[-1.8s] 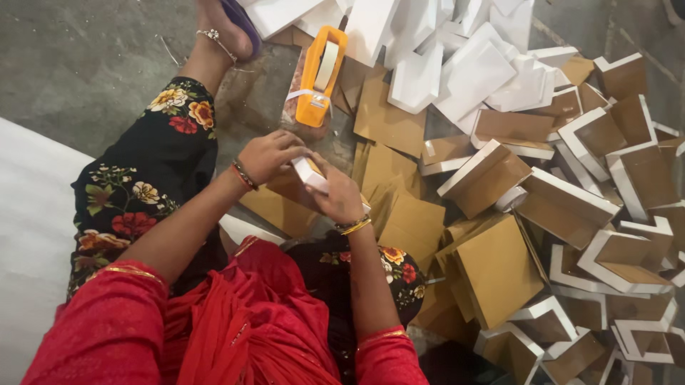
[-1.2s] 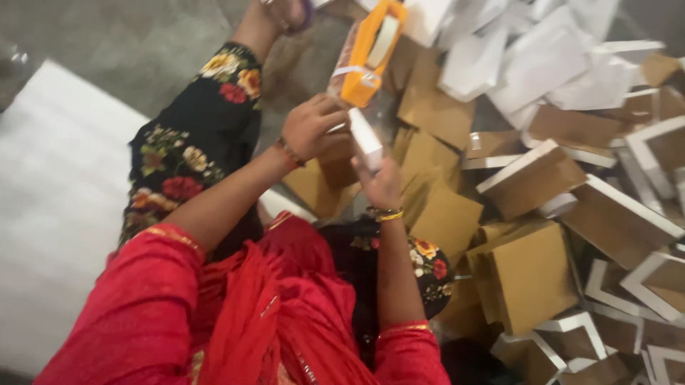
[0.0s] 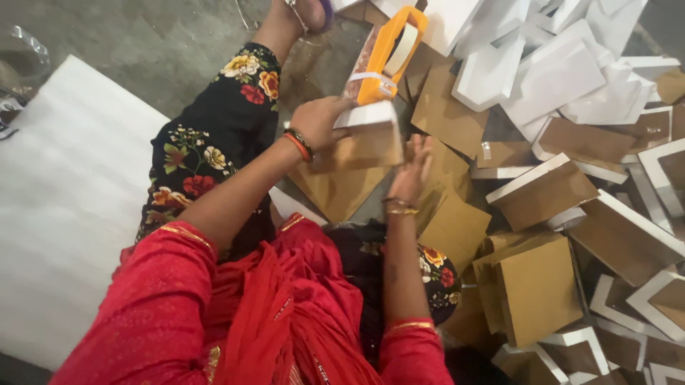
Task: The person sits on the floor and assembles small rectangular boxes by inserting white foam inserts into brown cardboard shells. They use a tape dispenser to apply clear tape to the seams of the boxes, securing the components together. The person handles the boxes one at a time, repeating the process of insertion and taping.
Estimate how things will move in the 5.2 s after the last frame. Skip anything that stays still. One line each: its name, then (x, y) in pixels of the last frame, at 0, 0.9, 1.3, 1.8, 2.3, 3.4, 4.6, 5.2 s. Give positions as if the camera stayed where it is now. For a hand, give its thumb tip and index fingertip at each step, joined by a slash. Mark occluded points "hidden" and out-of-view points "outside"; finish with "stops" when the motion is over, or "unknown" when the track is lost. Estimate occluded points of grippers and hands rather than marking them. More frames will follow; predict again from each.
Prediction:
cardboard-lined white foam corner piece: (362, 136) (337, 147) (332, 146) (356, 162) (350, 164) (346, 173) (444, 159) hidden
left hand: (351, 131)/(354, 107) (345, 134)/(353, 127) (345, 132)/(357, 131) (366, 171)/(379, 176) (350, 162)/(370, 153) (348, 170)/(366, 153) (357, 143)/(357, 140) (356, 134)/(351, 133)
right hand: (427, 154)/(427, 142) (366, 152)/(373, 163) (380, 115)/(381, 114) (395, 169)/(396, 163) (393, 156)/(387, 152) (393, 156)/(384, 154) (468, 182)/(478, 168) (462, 102)/(458, 101)

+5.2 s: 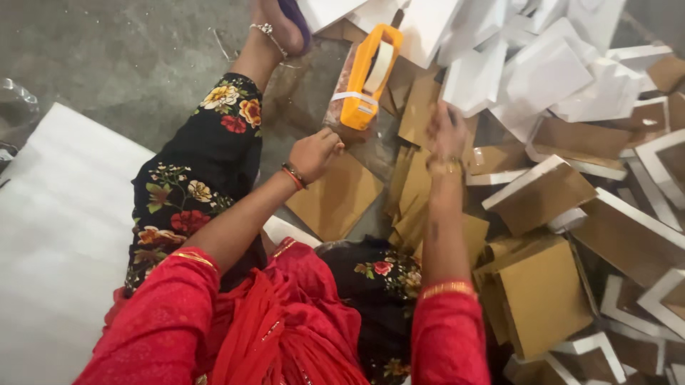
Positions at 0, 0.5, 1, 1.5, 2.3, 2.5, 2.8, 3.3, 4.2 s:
white L-shaped foam insert: (417, 26) (435, 28) (369, 155) (348, 158) (515, 144) (504, 143) (368, 185) (345, 190) (353, 185)
brown cardboard outer sheet: (334, 195) (334, 195) (334, 195) (334, 195) (334, 195) (332, 196) (308, 188) (300, 198) (302, 194)
left hand: (341, 148)/(337, 147) (338, 155)/(331, 156) (329, 146)/(325, 143) (324, 154)/(319, 149) (340, 165)/(339, 158) (325, 191)/(354, 161) (305, 168)/(319, 141) (319, 126)/(308, 125) (299, 161)/(313, 127)
right hand: (443, 106)/(441, 106) (437, 68)/(448, 51) (385, 208)/(393, 189) (339, 200)/(375, 158) (519, 203)/(499, 163) (502, 206)/(487, 161) (413, 215)/(402, 184) (373, 199)/(382, 170) (388, 189)/(394, 170)

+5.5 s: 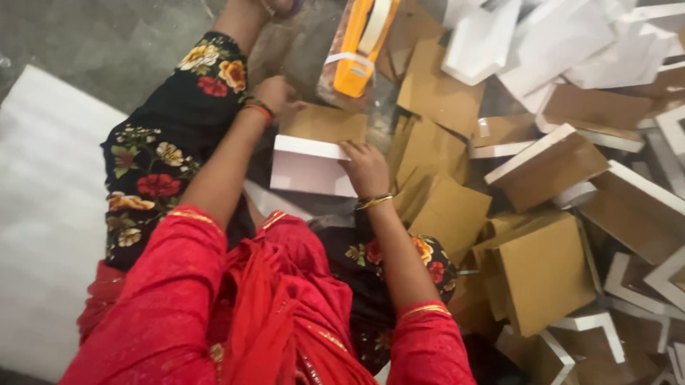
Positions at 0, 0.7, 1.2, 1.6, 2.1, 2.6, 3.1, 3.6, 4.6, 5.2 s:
white L-shaped foam insert: (314, 164) (335, 158) (332, 160) (333, 159) (315, 160) (327, 150) (336, 149) (333, 145) (346, 125) (328, 132)
brown cardboard outer sheet: (323, 130) (330, 127) (333, 129) (330, 129) (342, 133) (329, 126) (333, 122) (331, 122) (348, 112) (332, 119)
brown cardboard liner sheet: (449, 217) (449, 217) (444, 208) (441, 207) (341, 184) (299, 182) (302, 162) (320, 168) (335, 139) (315, 158)
left hand: (308, 104)/(293, 93) (312, 151)/(325, 131) (310, 152)/(326, 132) (312, 152)/(328, 133) (318, 153)/(330, 138) (300, 145)/(317, 126) (313, 149)/(331, 130) (300, 143)/(322, 122) (308, 138)/(315, 120) (336, 154)/(352, 112)
right hand: (340, 162)/(341, 142) (443, 184)/(473, 174) (409, 200)/(454, 176) (419, 187)/(458, 169) (351, 171)/(365, 153) (318, 185)/(314, 149) (324, 151)/(318, 144) (356, 142)/(378, 114) (366, 158)/(368, 141) (357, 143)/(360, 131)

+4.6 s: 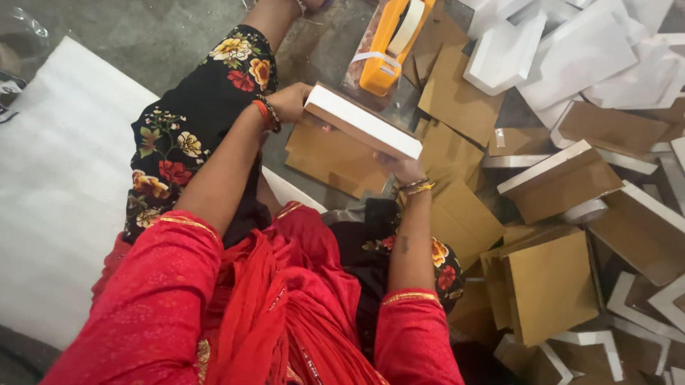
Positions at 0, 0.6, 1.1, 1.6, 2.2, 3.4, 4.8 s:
white L-shaped foam insert: (362, 123) (343, 129) (337, 119) (341, 123) (339, 122) (329, 138) (351, 127)
brown cardboard outer sheet: (366, 110) (350, 117) (344, 108) (348, 113) (345, 110) (333, 125) (356, 118)
brown cardboard liner sheet: (353, 134) (333, 154) (328, 142) (333, 148) (333, 146) (324, 178) (345, 144)
left hand: (324, 132)/(333, 115) (350, 150)/(370, 111) (349, 121)/(365, 115) (353, 126)/(367, 116) (350, 121)/(366, 116) (340, 177)/(361, 138) (356, 137)/(372, 125)
right hand: (378, 158)/(381, 141) (369, 143)/(373, 131) (409, 73)/(404, 77) (372, 148)/(377, 158) (388, 108)/(388, 104) (370, 146)/(361, 147) (375, 142)/(401, 121)

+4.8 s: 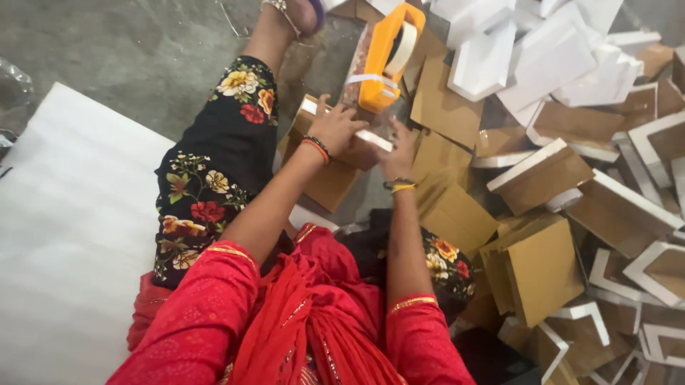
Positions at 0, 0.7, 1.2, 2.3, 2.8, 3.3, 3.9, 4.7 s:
white L-shaped foam insert: (345, 130) (348, 134) (350, 132) (387, 147) (391, 148) (378, 152) (391, 169) (349, 112)
brown cardboard outer sheet: (349, 121) (352, 123) (354, 116) hidden hidden hidden (394, 157) hidden
brown cardboard liner sheet: (340, 148) (347, 149) (338, 168) (371, 161) (368, 163) (377, 171) (371, 156) (359, 128)
left hand: (351, 140)/(365, 126) (351, 139)/(366, 129) (356, 145)/(362, 139) (355, 138)/(366, 119) (369, 148)/(367, 121) (357, 148)/(360, 125) (379, 143)/(378, 132) (377, 113)/(372, 92)
right hand: (370, 142)/(392, 120) (384, 115)/(390, 114) (374, 149)/(393, 144) (387, 154)/(390, 147) (366, 150)/(368, 159) (392, 108)/(402, 106) (396, 140)/(415, 133) (417, 136)/(420, 127)

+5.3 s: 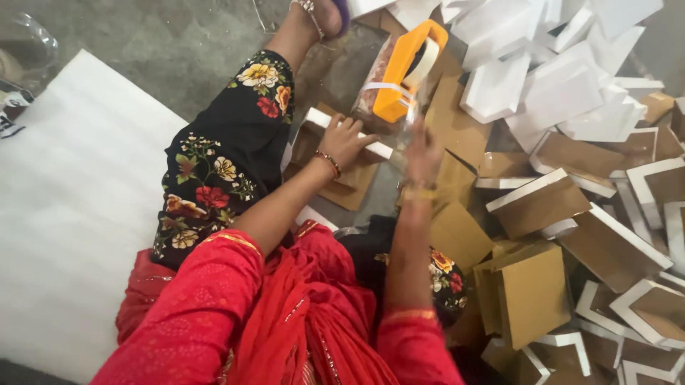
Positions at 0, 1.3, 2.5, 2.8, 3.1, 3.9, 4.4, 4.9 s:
white L-shaped foam insert: (495, 89) (495, 89) (484, 96) (496, 118) (358, 171) (295, 193) (330, 178) (332, 168)
brown cardboard outer sheet: (337, 180) (337, 180) (337, 180) (337, 180) (337, 180) (370, 176) (478, 188) (407, 164)
left hand: (364, 140)/(376, 138) (366, 158)/(382, 160) (310, 159)/(321, 132) (310, 145)/(317, 122) (306, 111)/(305, 95) (283, 141)/(266, 130) (312, 167)/(325, 149) (311, 157)/(324, 138)
right hand: (419, 124)/(407, 131) (393, 160)/(387, 156) (477, 114)/(501, 103) (506, 154)/(537, 153) (398, 190)/(405, 171) (312, 184)/(306, 165) (349, 176)/(361, 145) (429, 254)/(459, 212)

